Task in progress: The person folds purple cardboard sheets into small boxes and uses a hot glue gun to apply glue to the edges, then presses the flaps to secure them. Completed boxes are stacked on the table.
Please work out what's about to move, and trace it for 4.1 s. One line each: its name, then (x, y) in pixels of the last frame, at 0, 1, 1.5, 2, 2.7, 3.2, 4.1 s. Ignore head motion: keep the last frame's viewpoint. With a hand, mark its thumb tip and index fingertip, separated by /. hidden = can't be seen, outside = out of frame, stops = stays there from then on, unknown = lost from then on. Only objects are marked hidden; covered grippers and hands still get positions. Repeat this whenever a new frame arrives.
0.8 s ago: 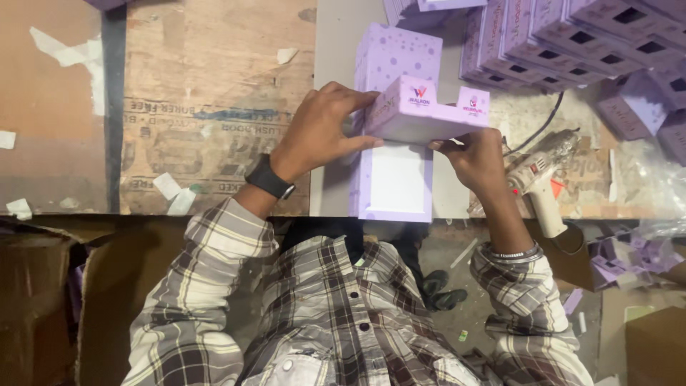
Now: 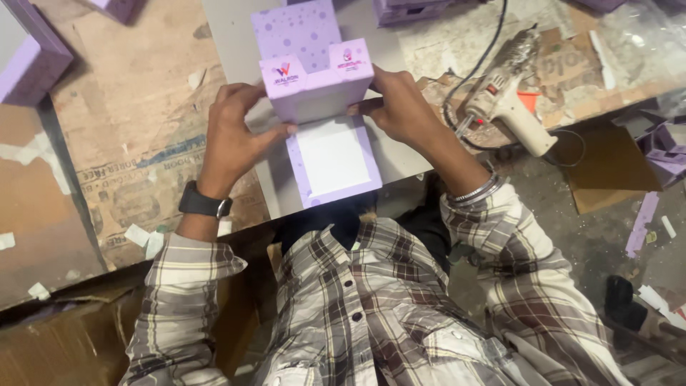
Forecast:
purple cardboard box with logos: (319, 84) (325, 79) (329, 81) (326, 89) (319, 91) (324, 91) (333, 159)
white hot glue gun: (504, 96) (439, 176) (378, 164) (468, 231) (479, 249) (439, 175) (509, 99)
left hand: (300, 134)/(271, 83) (295, 117)/(277, 70) (298, 119)/(280, 75) (293, 121)/(277, 85) (287, 116)/(281, 87) (294, 119)/(282, 84) (279, 199)/(307, 171)
right hand: (354, 111)/(352, 67) (447, 193)/(416, 173) (372, 193)/(371, 191) (466, 226)/(471, 219) (488, 228)/(488, 230) (441, 200)/(434, 190) (378, 166)/(368, 125)

